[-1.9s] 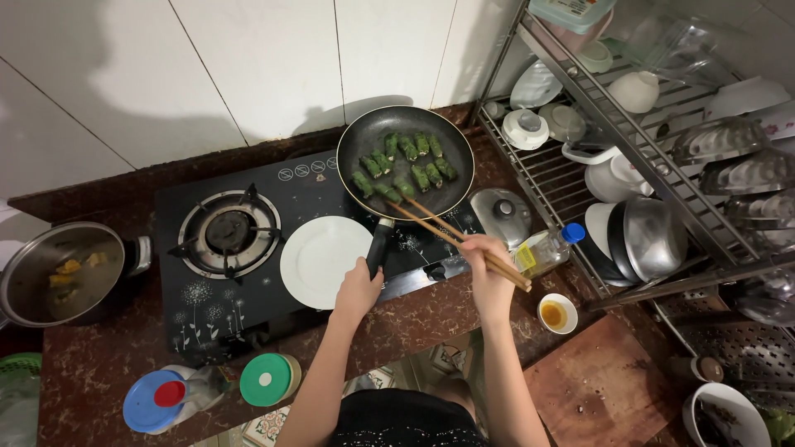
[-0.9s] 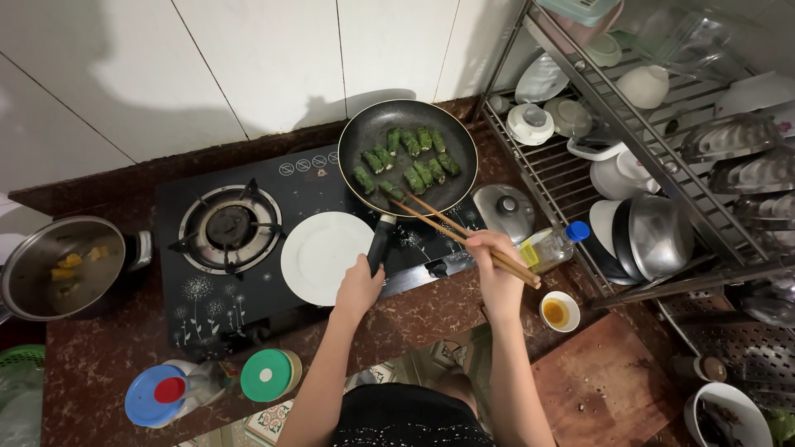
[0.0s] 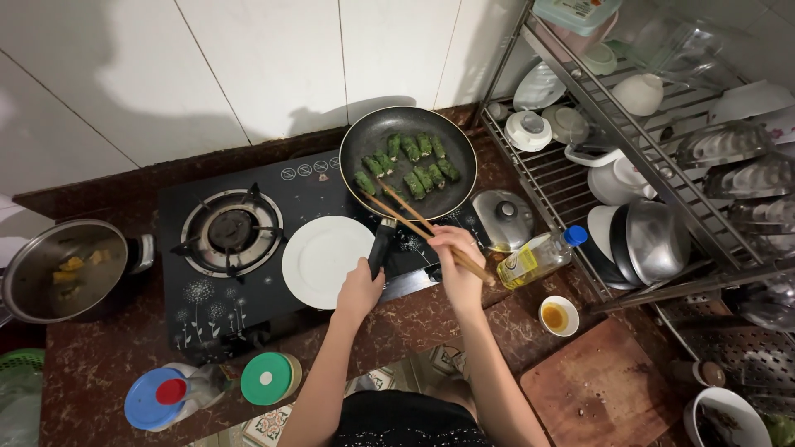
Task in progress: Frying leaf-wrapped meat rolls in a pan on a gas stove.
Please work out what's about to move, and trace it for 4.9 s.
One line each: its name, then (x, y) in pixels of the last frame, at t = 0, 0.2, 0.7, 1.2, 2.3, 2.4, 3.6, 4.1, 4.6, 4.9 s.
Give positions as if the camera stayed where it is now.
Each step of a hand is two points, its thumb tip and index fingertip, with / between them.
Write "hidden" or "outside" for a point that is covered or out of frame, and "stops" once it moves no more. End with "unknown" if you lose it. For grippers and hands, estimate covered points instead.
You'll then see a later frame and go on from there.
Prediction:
pair of long wooden chopsticks: (431, 235) (428, 235) (433, 239) (490, 238) (549, 237) (548, 237) (510, 212) (507, 215) (502, 216) (514, 211)
left hand: (383, 270)/(369, 274) (383, 271)/(369, 273) (383, 271)/(369, 274) (382, 274)/(369, 275) (394, 276)/(386, 284) stops
right hand: (437, 240)/(432, 241) (429, 238)/(427, 238) (440, 244)/(436, 244) (503, 252)/(500, 254) (575, 247)/(570, 250) (575, 248)/(570, 251) (504, 221)/(502, 220) (503, 219)/(500, 217) (500, 226)/(497, 225) (509, 221)/(506, 220)

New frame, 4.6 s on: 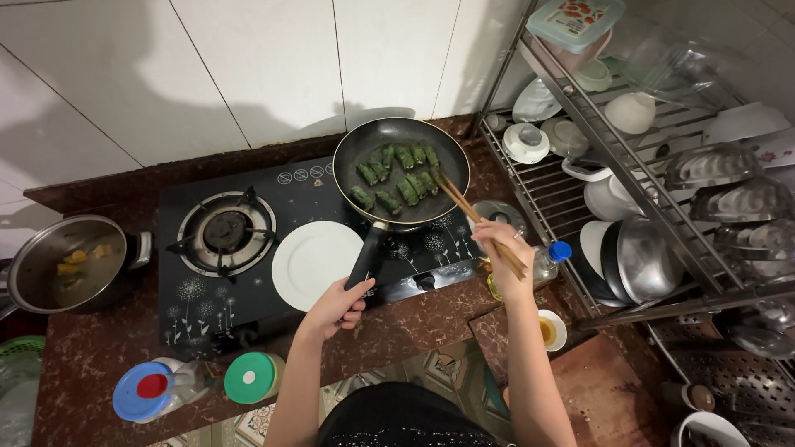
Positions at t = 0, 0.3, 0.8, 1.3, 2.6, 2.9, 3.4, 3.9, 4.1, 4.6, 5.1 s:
pair of long wooden chopsticks: (482, 225) (494, 220) (496, 223) (495, 193) (492, 202) (498, 198) (495, 200) (494, 195) (504, 195) (503, 203) (509, 204)
right hand: (480, 235)/(476, 233) (489, 231)/(485, 229) (498, 228)/(495, 228) (498, 193)/(495, 193) (492, 201)/(490, 197) (502, 197)/(498, 195) (503, 196)/(501, 193) (502, 192)/(497, 191) (517, 192)/(516, 189) (511, 201)/(507, 198) (516, 202)/(511, 199)

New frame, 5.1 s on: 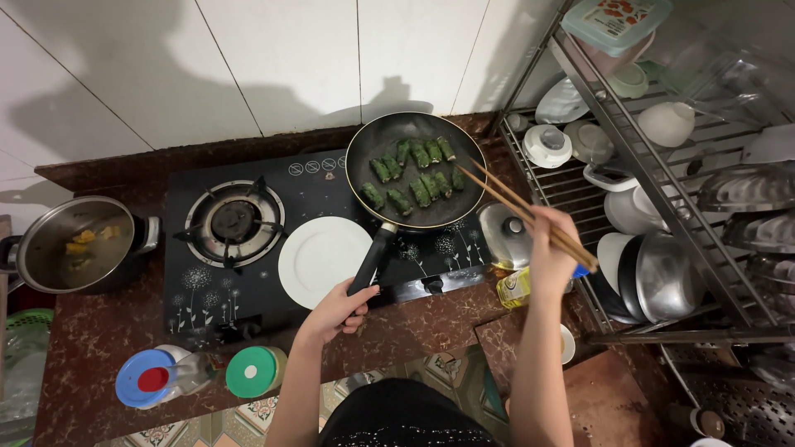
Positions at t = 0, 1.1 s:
pair of long wooden chopsticks: (528, 215) (526, 234)
right hand: (536, 214)/(531, 210) (536, 239)/(534, 234)

